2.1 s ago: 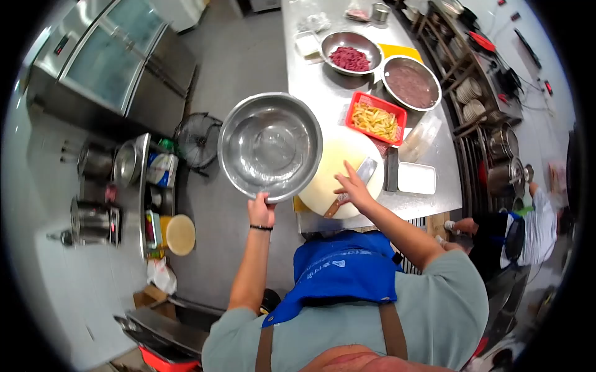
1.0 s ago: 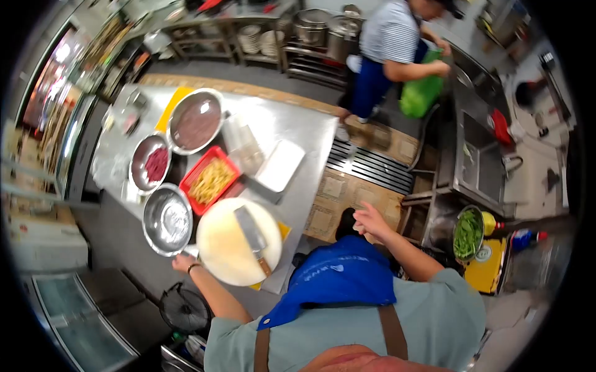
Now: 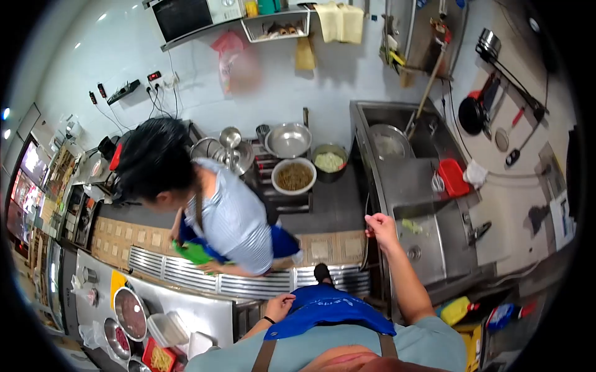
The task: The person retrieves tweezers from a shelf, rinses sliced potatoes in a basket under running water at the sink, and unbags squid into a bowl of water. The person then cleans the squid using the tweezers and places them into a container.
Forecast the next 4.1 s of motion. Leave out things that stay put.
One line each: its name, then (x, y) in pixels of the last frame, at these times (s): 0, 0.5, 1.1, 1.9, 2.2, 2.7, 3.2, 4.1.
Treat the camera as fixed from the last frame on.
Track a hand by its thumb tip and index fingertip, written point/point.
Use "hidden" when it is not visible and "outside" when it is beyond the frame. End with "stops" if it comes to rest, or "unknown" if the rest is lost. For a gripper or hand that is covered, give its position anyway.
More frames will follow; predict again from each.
left hand: (292, 299)/(293, 296) (290, 223)/(290, 221) (288, 235)/(289, 241) (300, 241)/(298, 245) (303, 248)/(302, 253) (293, 238)/(292, 242) (292, 234)/(289, 237) (282, 220)/(269, 219)
right hand: (366, 213)/(368, 221) (346, 23)/(351, 25) outside outside outside outside outside (278, 103)/(275, 104)

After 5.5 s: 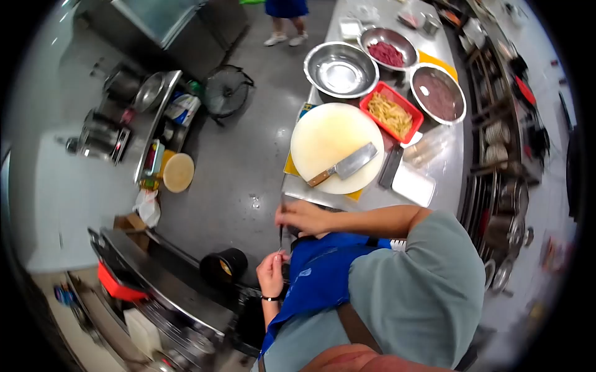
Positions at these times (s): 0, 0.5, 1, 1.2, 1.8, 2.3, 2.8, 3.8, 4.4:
metal tweezers: (281, 228) (408, 136) (430, 136) (436, 174) (424, 312) hidden hidden (384, 365) (386, 369)
red basket of sliced potatoes: (390, 113) (390, 114) (404, 114) (413, 130) (406, 264) (411, 349) outside (382, 368) outside
left hand: (278, 257)/(282, 254) (262, 188)/(261, 197) (286, 174)/(287, 184) (302, 158)/(305, 165) (404, 229)/(412, 232) (445, 318)/(441, 316) outside/(414, 371) outside outside
right hand: (280, 221)/(280, 224) (404, 140)/(406, 144) (420, 134)/(418, 139) (434, 159)/(430, 158) (416, 303)/(412, 306) (388, 365)/(392, 362) outside outside outside

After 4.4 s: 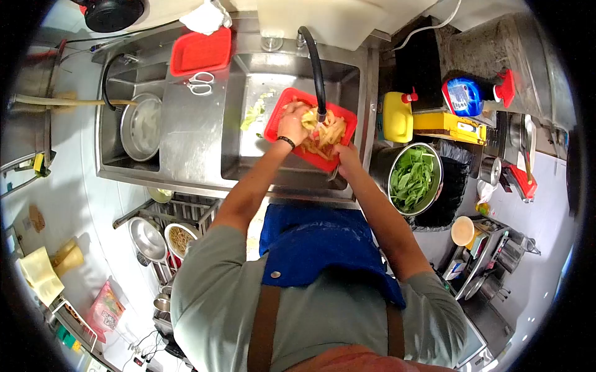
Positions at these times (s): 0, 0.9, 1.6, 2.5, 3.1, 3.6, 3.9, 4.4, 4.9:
metal tweezers: (334, 173) hidden (328, 168) (365, 164) (384, 161) (385, 168) (387, 174) (371, 167) (312, 123)
red basket of sliced potatoes: (311, 129) (333, 133) (292, 129) (314, 131) (318, 116) (327, 129) (275, 120) (181, 64) (193, 57)
left hand: (312, 128)/(303, 109) (311, 124)/(312, 120) (306, 129)/(285, 105) (281, 128)/(281, 121) (293, 115)/(292, 102) (294, 135)/(302, 127) (241, 132)/(245, 129) (180, 72)/(182, 74) (280, 108)/(285, 110)
right hand: (333, 149)/(334, 138) (348, 156)/(346, 141) (323, 146)/(317, 133) (348, 144)/(345, 134) (377, 152)/(375, 157) (382, 153)/(378, 156) (384, 161)/(381, 164) (366, 156)/(363, 159) (309, 117)/(304, 116)

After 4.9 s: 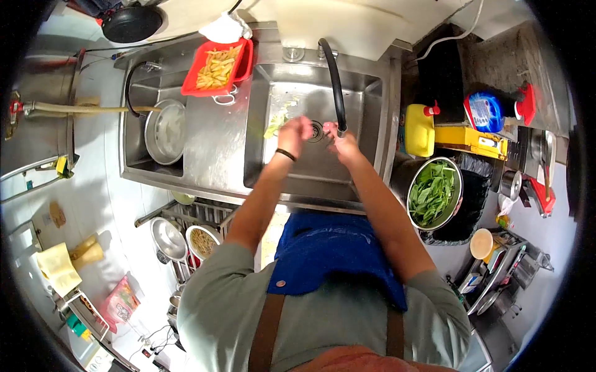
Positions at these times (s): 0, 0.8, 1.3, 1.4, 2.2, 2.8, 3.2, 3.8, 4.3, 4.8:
metal tweezers: (333, 136) (463, 217) (486, 251) (480, 263) (413, 346) (400, 342) (402, 355) (398, 359) (389, 368) outside
left hand: (301, 121)/(306, 122) (328, 48)/(327, 59) (411, 157)/(405, 142) (431, 195)/(429, 182) (484, 271)/(483, 270) (465, 317)/(463, 317) (460, 320)/(459, 319) (422, 355)/(421, 354) outside outside
right hand: (330, 130)/(326, 128) (457, 215)/(456, 206) (482, 252)/(481, 251) (469, 252)/(470, 250) (416, 344)/(414, 346) (404, 340)/(400, 342) (404, 355)/(401, 354) (399, 358)/(399, 357) (389, 367)/(390, 367) outside/(373, 371)

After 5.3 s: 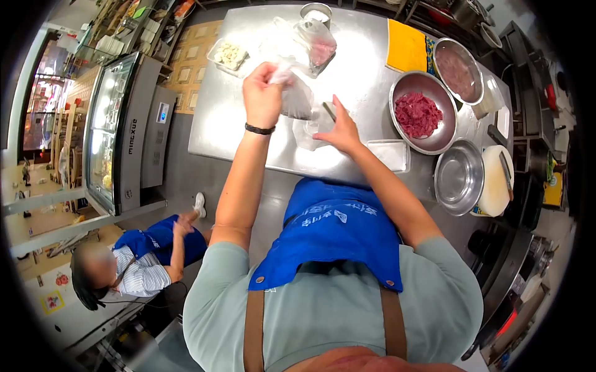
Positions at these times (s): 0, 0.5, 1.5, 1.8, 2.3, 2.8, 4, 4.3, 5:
metal tweezers: (330, 113) (325, 110) (454, 170) (476, 185) (453, 185) (502, 172) (523, 175) (514, 178) (494, 179)
clear plastic bag of squid: (291, 93) (261, 94) (476, 138) (480, 149) (458, 152) (467, 158) (450, 159) (442, 170) (442, 170)
empty clear plastic bag: (309, 133) (315, 128) (465, 173) (481, 174) (481, 174) (492, 173) (511, 182) (508, 188) (485, 187)
left hand: (286, 70)/(286, 70) (244, 76)/(246, 76) (482, 136)/(483, 137) (491, 149)/(492, 150) (472, 152)/(471, 153) (489, 151)/(487, 154) (468, 162)/(467, 156) (506, 178)/(517, 159) (483, 185)/(491, 169)
right hand: (316, 133)/(339, 95) (323, 118)/(324, 117) (467, 166)/(465, 168) (465, 186)/(469, 185) (452, 182)/(451, 185) (498, 170)/(496, 171) (519, 175)/(518, 180) (511, 179)/(512, 177) (487, 184)/(487, 176)

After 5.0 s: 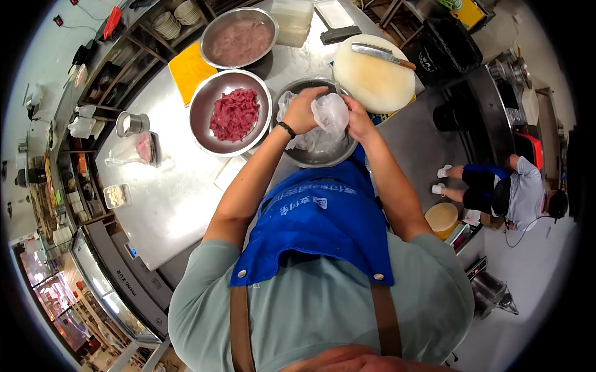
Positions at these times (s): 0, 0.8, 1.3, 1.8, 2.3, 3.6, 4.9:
metal tweezers: (339, 93) (429, 75) (458, 72) (416, 83) (348, 105) hidden (320, 93)
clear plastic bag of squid: (303, 138) (303, 138) (303, 138) (301, 121) (317, 117) (315, 114) (301, 108)
empty clear plastic bag: (330, 115) (434, 59) (460, 40) hidden hidden hidden hidden
left hand: (330, 113)/(325, 89) (312, 111)/(309, 94) (299, 135)/(290, 124) (341, 126)/(337, 124) (312, 141)/(300, 114) (308, 110)/(308, 117) (311, 118)/(291, 108)
right hand: (333, 108)/(329, 100) (453, 65)/(445, 59) (451, 47)/(451, 46) (313, 111)/(314, 101) (330, 89)/(332, 99) (325, 98)/(326, 105) (313, 105)/(312, 98)

